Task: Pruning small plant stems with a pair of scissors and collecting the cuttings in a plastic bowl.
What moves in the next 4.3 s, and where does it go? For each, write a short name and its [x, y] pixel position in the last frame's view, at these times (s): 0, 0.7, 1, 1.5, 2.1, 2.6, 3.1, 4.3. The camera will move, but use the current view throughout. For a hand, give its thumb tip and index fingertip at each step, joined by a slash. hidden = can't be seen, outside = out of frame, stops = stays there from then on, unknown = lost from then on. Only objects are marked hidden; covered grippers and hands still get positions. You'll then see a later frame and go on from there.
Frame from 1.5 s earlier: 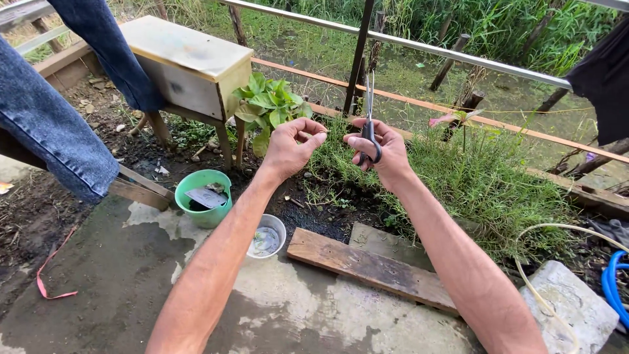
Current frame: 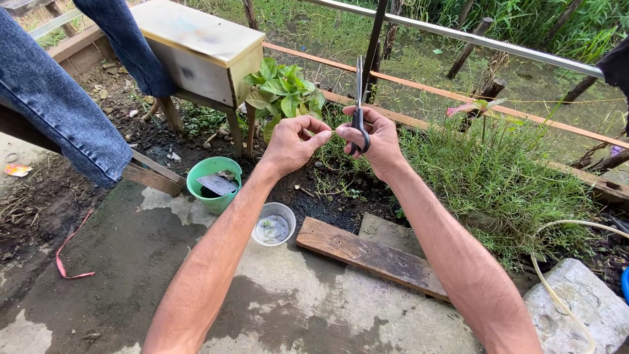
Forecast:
black-handled scissors: [358, 114] [329, 144] [308, 167] [281, 226] [280, 233] [281, 234] [306, 224] [336, 220]
small green stem cutting: [334, 132] [311, 132] [290, 152] [268, 203] [272, 225] [271, 228] hidden hidden
left hand: [330, 137]/[328, 132] [306, 129]/[307, 129] [282, 150]/[283, 151] [265, 205]/[266, 205] [267, 223]/[269, 224] [266, 228]/[267, 227] [283, 216]/[281, 213] [322, 203]/[321, 203]
right hand: [336, 131]/[346, 112] [316, 164]/[319, 144] [297, 185]/[302, 170] [271, 241]/[276, 231] [271, 247]/[275, 239] [272, 246]/[275, 240] [297, 236]/[301, 229] [326, 225]/[328, 226]

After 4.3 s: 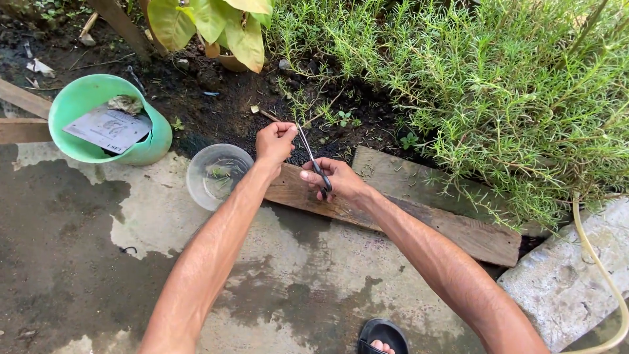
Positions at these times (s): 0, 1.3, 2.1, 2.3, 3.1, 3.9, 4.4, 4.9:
black-handled scissors: [314, 163] [324, 139] [374, 61] [382, 62] [373, 67] [378, 65] [375, 67] [369, 74]
small green stem cutting: [300, 123] [305, 122] [322, 84] [320, 89] [320, 95] [320, 97] [323, 98] [316, 97]
left hand: [295, 129]/[294, 127] [293, 120]/[296, 118] [310, 84]/[310, 76] [309, 90]/[306, 77] [319, 103]/[310, 79] [309, 103]/[303, 87] [318, 103]/[315, 92] [309, 100]/[307, 93]
right hand: [301, 176]/[305, 169] [303, 155]/[310, 140] [332, 88]/[346, 55] [338, 87]/[354, 54] [327, 108]/[347, 61] [331, 102]/[351, 58] [329, 104]/[348, 58] [328, 108]/[343, 67]

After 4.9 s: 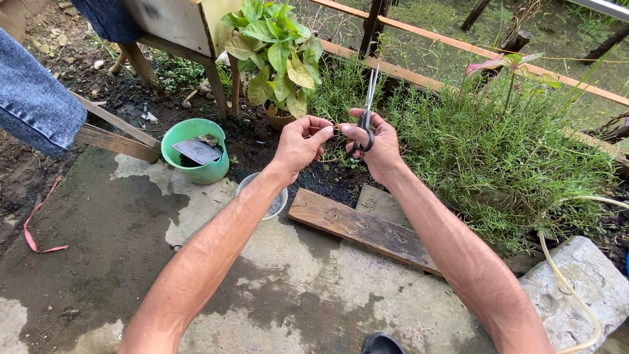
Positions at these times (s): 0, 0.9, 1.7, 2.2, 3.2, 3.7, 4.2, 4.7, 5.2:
black-handled scissors: [367, 114] [333, 140] [273, 197] [281, 207] [284, 208] [318, 198] [342, 189] [338, 181] [336, 181]
small green stem cutting: [336, 127] [311, 142] [247, 192] [261, 198] [260, 201] hidden hidden hidden hidden
left hand: [332, 129]/[331, 126] [305, 138]/[304, 138] [241, 189]/[242, 188] [255, 196]/[257, 196] [254, 197]/[257, 193] [294, 176]/[296, 172] [320, 168]/[318, 162] [321, 165]/[321, 165] [323, 166]/[324, 166]
right hand: [343, 129]/[352, 112] [319, 161]/[321, 142] [268, 214]/[267, 198] [279, 222]/[281, 209] [278, 225]/[282, 214] [309, 215]/[314, 205] [332, 197]/[335, 195] [327, 185]/[329, 184] [324, 187]/[328, 184]

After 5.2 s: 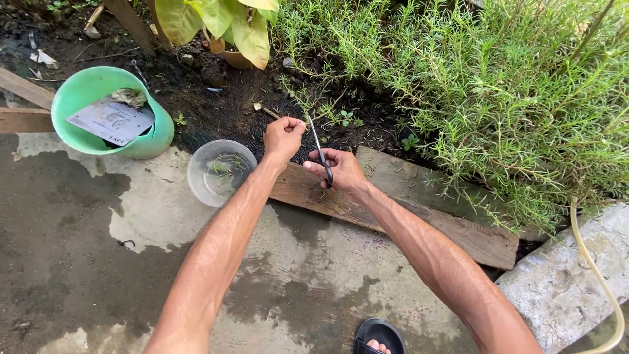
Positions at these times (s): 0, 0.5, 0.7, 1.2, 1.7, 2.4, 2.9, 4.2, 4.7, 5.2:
black-handled scissors: [320, 153] [337, 136] [324, 146] [257, 178] [227, 192] [229, 190] [231, 192] [313, 178] [332, 158] [329, 144]
small green stem cutting: [309, 120] [314, 115] [303, 115] [239, 133] [219, 170] [222, 166] [226, 167] hidden hidden hidden
left hand: [303, 126]/[304, 124] [305, 117]/[307, 112] [292, 116]/[293, 109] [230, 144]/[234, 140] [208, 170]/[212, 167] [211, 173]/[214, 169] [216, 175]/[219, 173] [288, 145]/[288, 141] [301, 135]/[296, 128] [314, 123]/[311, 122]
right hand: [304, 165]/[310, 156] [318, 144]/[324, 136] [304, 162]/[310, 148] [243, 202]/[248, 181] [211, 212]/[222, 196] [216, 209]/[227, 197] [217, 210]/[227, 198] [299, 198]/[305, 181] [319, 168]/[323, 164] [317, 150]/[319, 149]

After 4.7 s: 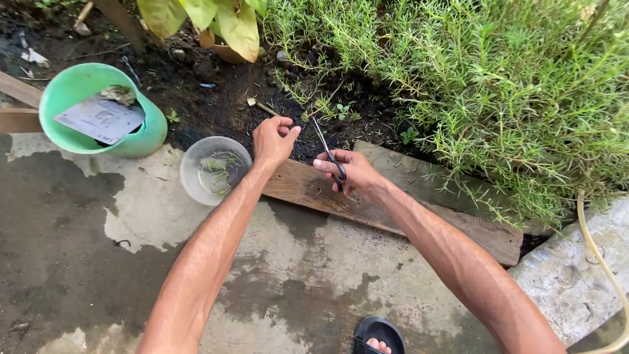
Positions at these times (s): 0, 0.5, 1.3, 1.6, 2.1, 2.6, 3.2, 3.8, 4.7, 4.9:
black-handled scissors: [328, 153] [325, 139] [320, 139] [319, 141] [297, 151] [250, 169] [304, 156] [350, 164] [324, 186] [323, 185]
clear plastic bowl: [216, 171] [216, 171] [216, 171] [216, 171] [216, 171] [218, 174] [271, 164] [313, 172] stops
small green stem cutting: hidden [311, 110] [311, 114] [305, 118] [279, 128] [211, 165] [257, 154] [298, 156] [307, 160] [306, 160]
left hand: [297, 130]/[291, 123] [310, 117]/[307, 117] [307, 121]/[306, 118] [299, 122]/[301, 118] [271, 130]/[272, 126] [204, 164]/[205, 163] [249, 152]/[248, 150] [290, 159]/[288, 156] [302, 161]/[302, 159] [301, 161]/[301, 159]
right hand: [315, 164]/[319, 160] [313, 146]/[316, 145] [304, 152]/[310, 145] [304, 154]/[309, 145] [280, 170]/[288, 157] [234, 188]/[245, 174] [290, 177]/[297, 161] [340, 187]/[346, 165] [310, 206]/[315, 192] [313, 207]/[317, 192]

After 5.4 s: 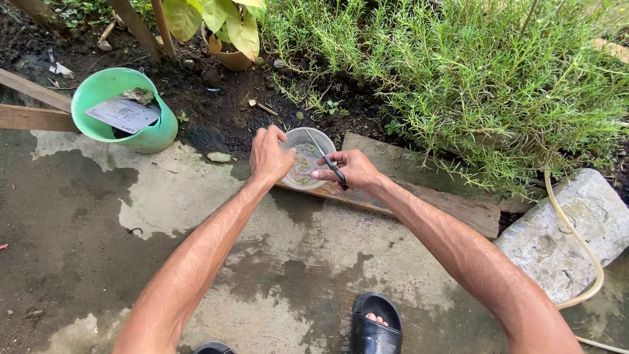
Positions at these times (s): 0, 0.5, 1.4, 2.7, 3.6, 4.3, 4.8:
black-handled scissors: [327, 160] [325, 149] [319, 138] [320, 125] [324, 116] [270, 131] [264, 138]
clear plastic bowl: [306, 158] [290, 139] [241, 114] [250, 102] stops
small green stem cutting: hidden hidden hidden [304, 103] [304, 77] [252, 100] [248, 118]
left hand: [290, 153]/[284, 144] [263, 154]/[264, 155] [229, 137]/[230, 141] [300, 106]/[299, 109] [297, 84]/[295, 75] [243, 103]/[235, 94] [241, 123]/[234, 116]
right hand: [315, 177]/[319, 166] [311, 163]/[314, 151] [307, 151]/[312, 143] [307, 134]/[312, 131] [308, 137]/[313, 118] [255, 152]/[261, 135] [252, 151]/[258, 142]

